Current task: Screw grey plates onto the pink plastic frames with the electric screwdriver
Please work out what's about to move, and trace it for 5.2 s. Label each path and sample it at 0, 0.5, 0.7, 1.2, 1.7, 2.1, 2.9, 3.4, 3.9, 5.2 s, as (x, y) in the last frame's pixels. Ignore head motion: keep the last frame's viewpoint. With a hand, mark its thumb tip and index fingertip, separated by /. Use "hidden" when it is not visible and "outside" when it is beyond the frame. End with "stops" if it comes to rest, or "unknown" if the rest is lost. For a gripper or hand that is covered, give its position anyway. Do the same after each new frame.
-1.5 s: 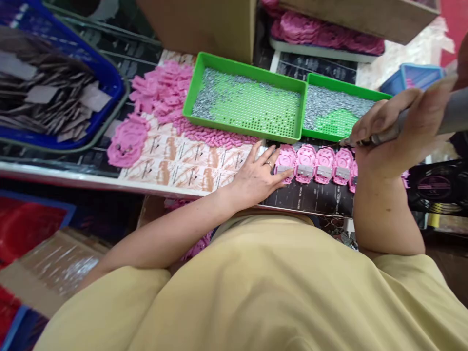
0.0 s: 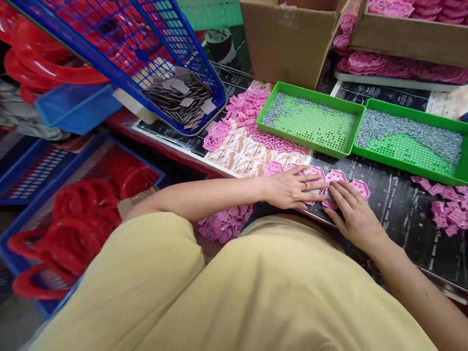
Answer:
left hand: (306, 207)/(323, 198) (304, 205)/(324, 193) (292, 164)/(307, 146) (275, 125)/(282, 112) (257, 139)/(274, 117) (267, 149)/(270, 127) (263, 156)/(270, 142) (260, 160)/(264, 151) (269, 162)/(273, 153) (274, 167)/(283, 161)
right hand: (324, 207)/(326, 182) (336, 159)/(339, 149) (322, 152)/(329, 152) (333, 148)/(337, 143) (342, 267)/(332, 262) (351, 260)/(343, 259) (322, 244)/(313, 239) (327, 234)/(320, 240) (322, 234)/(321, 229) (430, 210)/(428, 206)

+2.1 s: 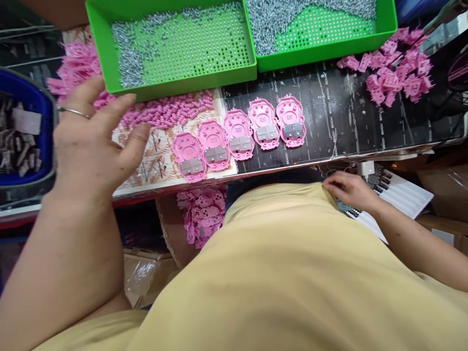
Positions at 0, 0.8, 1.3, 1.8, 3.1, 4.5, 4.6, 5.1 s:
left hand: (151, 132)/(134, 95) (154, 143)/(151, 118) (155, 152)/(159, 136) (166, 146)/(167, 132) (177, 149)/(185, 134) (141, 154)/(156, 146) (150, 158)/(161, 148) (206, 179)/(198, 158)
right hand: (324, 187)/(320, 188) (294, 190)/(289, 189) (295, 178)/(295, 186) (294, 180)/(293, 175) (361, 89)/(361, 88) unknown

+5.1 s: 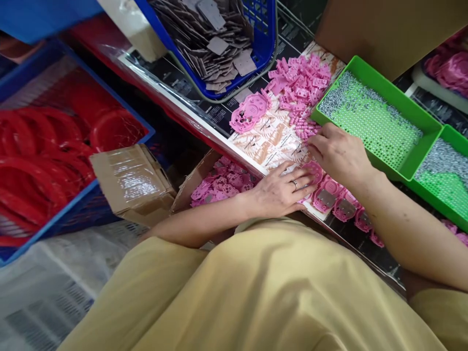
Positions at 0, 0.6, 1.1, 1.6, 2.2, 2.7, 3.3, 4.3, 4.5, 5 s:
pink plastic frame with grey plate: (311, 177) (308, 181) (307, 181) (306, 182) (305, 172) (296, 178) stops
left hand: (307, 206)/(314, 188) (300, 208)/(310, 195) (299, 208)/(310, 194) (300, 209)/(310, 195) (321, 215)/(336, 198) (307, 213)/(321, 200) (307, 212)/(320, 201) (331, 221)/(344, 210) stops
right hand: (310, 146)/(310, 147) (306, 163)/(306, 165) (305, 162)/(308, 163) (304, 162)/(308, 159) (326, 159)/(324, 159) (327, 172)/(328, 172) (324, 165)/(327, 159) (352, 180)/(349, 177) (341, 181)/(339, 179) (342, 178)/(343, 179)

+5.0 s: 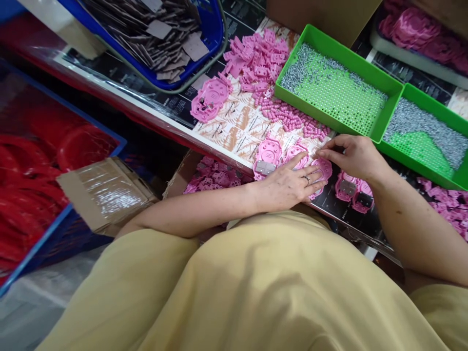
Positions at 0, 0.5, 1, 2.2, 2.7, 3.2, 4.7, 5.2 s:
left hand: (311, 195)/(323, 183) (311, 195)/(323, 183) (340, 202)/(353, 191) (342, 200)/(347, 194) stops
right hand: (316, 153)/(318, 154) (322, 139)/(322, 137) (326, 138)/(324, 139) (371, 154)/(364, 152) (345, 164)/(344, 164) (343, 161)/(342, 162) (351, 163)/(341, 164) (345, 162)/(347, 163)

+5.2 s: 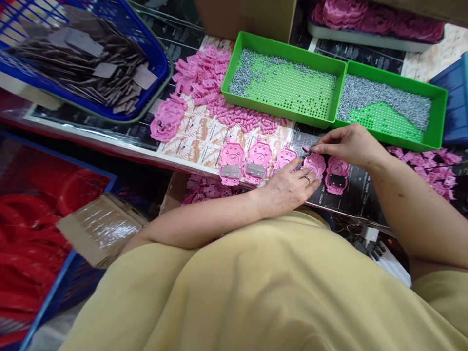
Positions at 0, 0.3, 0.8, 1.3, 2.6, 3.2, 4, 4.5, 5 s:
pink plastic frame with dark grey plate: (336, 175) (336, 175) (336, 175) (339, 165) (331, 175) (333, 175) (331, 176) (331, 176) (332, 180)
small pink plastic clip: hidden hidden hidden hidden hidden (362, 179) (336, 164) hidden hidden
small pink plastic clip: hidden hidden hidden hidden (392, 151) (392, 151) (392, 151) (381, 152) (339, 152)
left hand: (312, 187)/(317, 181) (312, 187)/(318, 181) (312, 187)/(319, 180) (335, 196)/(348, 178) (329, 195)/(338, 186) (330, 194)/(339, 186) (329, 194)/(338, 187) (328, 198)/(339, 186) (306, 189)/(316, 179)
right hand: (311, 149)/(315, 150) (306, 150)/(314, 150) (304, 146)/(306, 146) (347, 148)/(348, 150) (396, 156)/(392, 155) (363, 184)/(367, 175) (338, 170)/(333, 168) (385, 157)/(378, 154) (343, 154)/(341, 150)

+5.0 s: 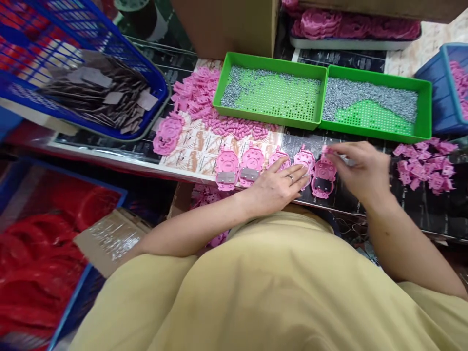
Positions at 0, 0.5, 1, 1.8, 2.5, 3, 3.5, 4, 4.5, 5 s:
pink plastic frame with grey plate: (303, 165) (301, 166) (302, 169) (300, 175) (300, 175) (300, 175) (300, 175) (300, 175) (300, 175) hidden
small pink plastic clip: (327, 151) (303, 153) (305, 155) (305, 155) (305, 155) (305, 155) hidden hidden hidden hidden
small pink plastic clip: hidden hidden hidden (363, 155) (352, 160) (337, 152) (277, 154) stops
left hand: (299, 189)/(308, 179) (300, 185)/(309, 179) (302, 185)/(308, 178) (286, 180)/(293, 173) (263, 181)/(272, 177) (269, 186)/(278, 179) stops
right hand: (331, 152)/(330, 149) (308, 160)/(303, 159) (386, 175)/(402, 158) (365, 158)/(366, 157) (359, 158)/(352, 155) (330, 156)/(327, 149) (281, 157)/(280, 159) (283, 159)/(283, 162) (286, 157)/(289, 163) (285, 161)/(282, 160)

